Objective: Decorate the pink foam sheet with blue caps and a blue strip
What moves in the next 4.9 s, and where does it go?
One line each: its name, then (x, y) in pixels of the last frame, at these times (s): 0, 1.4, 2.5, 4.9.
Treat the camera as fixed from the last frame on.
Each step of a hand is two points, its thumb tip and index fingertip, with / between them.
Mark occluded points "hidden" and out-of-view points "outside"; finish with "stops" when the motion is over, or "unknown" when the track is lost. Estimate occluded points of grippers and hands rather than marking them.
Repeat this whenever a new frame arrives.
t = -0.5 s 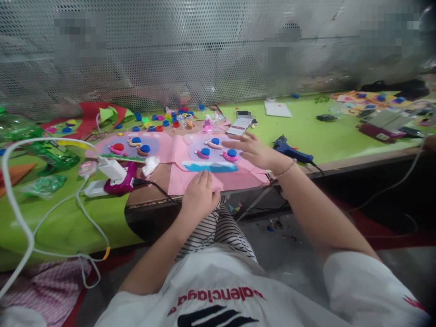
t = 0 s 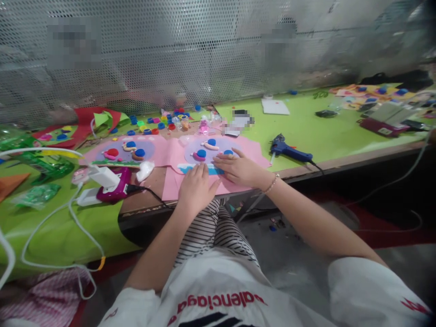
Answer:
left hand: (218, 180)/(207, 164) (226, 178)/(222, 159) (198, 182)/(194, 166) unknown
right hand: (222, 173)/(212, 166) (236, 173)/(224, 161) (224, 184)/(215, 174) (251, 148)/(247, 157)

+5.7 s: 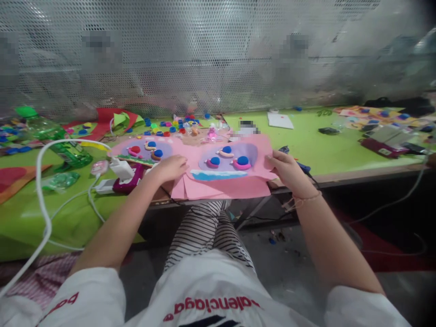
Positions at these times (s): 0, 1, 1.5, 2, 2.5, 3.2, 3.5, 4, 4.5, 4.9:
crumpled white tissue: (156, 169) (156, 169) (156, 169) (156, 169) (160, 169) (217, 216) (217, 228) (215, 234) (215, 245) (216, 241)
left hand: (188, 166)/(188, 164) (193, 175)/(190, 174) (191, 175)/(189, 175) (191, 174)/(189, 174) (161, 175)/(156, 166) (206, 221)/(208, 220) (209, 235)/(208, 238) (219, 242)/(216, 224) (225, 257)/(223, 242) (222, 250)/(223, 235)
right hand: (263, 157)/(266, 163) (247, 142)/(243, 137) (246, 144)/(243, 138) (257, 137)/(252, 132) (257, 149)/(248, 145) (229, 216)/(227, 218) (225, 221)/(230, 231) (224, 229)/(231, 240) (221, 245)/(235, 255) (225, 235)/(232, 247)

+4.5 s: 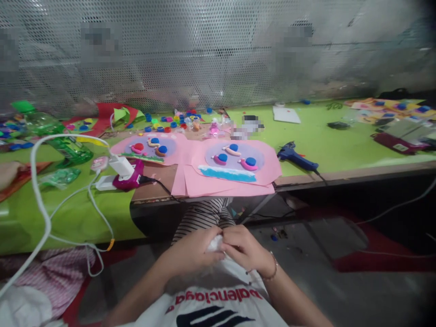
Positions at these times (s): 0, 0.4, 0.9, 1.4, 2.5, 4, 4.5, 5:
crumpled white tissue: (216, 243) (218, 239) (218, 241) (217, 239) (216, 245) (213, 255) (171, 208) (158, 172)
left hand: (226, 255)/(224, 240) (223, 249)/(225, 234) (225, 248)/(226, 235) (223, 248)/(224, 234) (222, 256)/(224, 237) (214, 262)/(212, 259) (175, 210)/(177, 199) (172, 181)/(172, 173)
right hand: (222, 244)/(236, 255) (226, 234)/(233, 246) (226, 235)/(229, 244) (229, 234)/(224, 234) (229, 244)/(223, 243) (222, 284)/(207, 265) (254, 224)/(247, 229) (232, 237)/(237, 247)

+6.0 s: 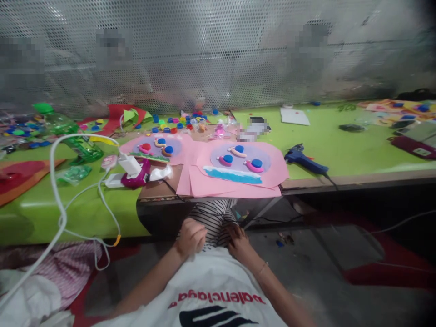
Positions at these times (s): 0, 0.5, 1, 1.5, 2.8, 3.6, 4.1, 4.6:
left hand: (200, 234)/(206, 233) (215, 229)/(223, 222) (222, 210)/(226, 203) (231, 219)/(232, 219) (226, 215)/(225, 216) (234, 235)/(236, 236) (233, 232)/(233, 236) (225, 238)/(223, 245)
right hand: (229, 241)/(224, 230) (225, 231)/(223, 219) (222, 224)/(219, 213) (229, 221)/(225, 212) (243, 210)/(234, 209) (259, 241)/(256, 245) (251, 241)/(248, 246) (272, 199)/(240, 187)

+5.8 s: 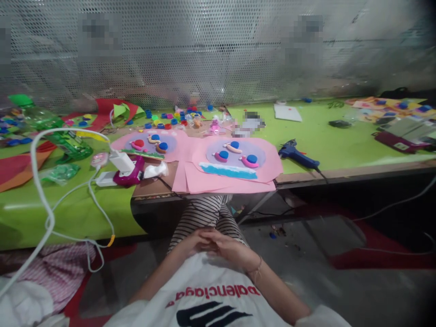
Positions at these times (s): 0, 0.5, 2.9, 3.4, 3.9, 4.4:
green plastic bottle: (52, 130) (52, 130) (111, 267) (201, 246) (203, 253) (212, 243)
left hand: (212, 242)/(218, 236) (215, 228)/(222, 223) (111, 247)/(105, 240) (205, 256)/(198, 239) (210, 270)/(201, 242) (218, 259)/(209, 236)
right hand: (216, 244)/(202, 234) (219, 220)/(214, 224) (214, 227)/(215, 238) (211, 225)/(211, 224) (215, 236)/(210, 235) (219, 222)/(224, 228)

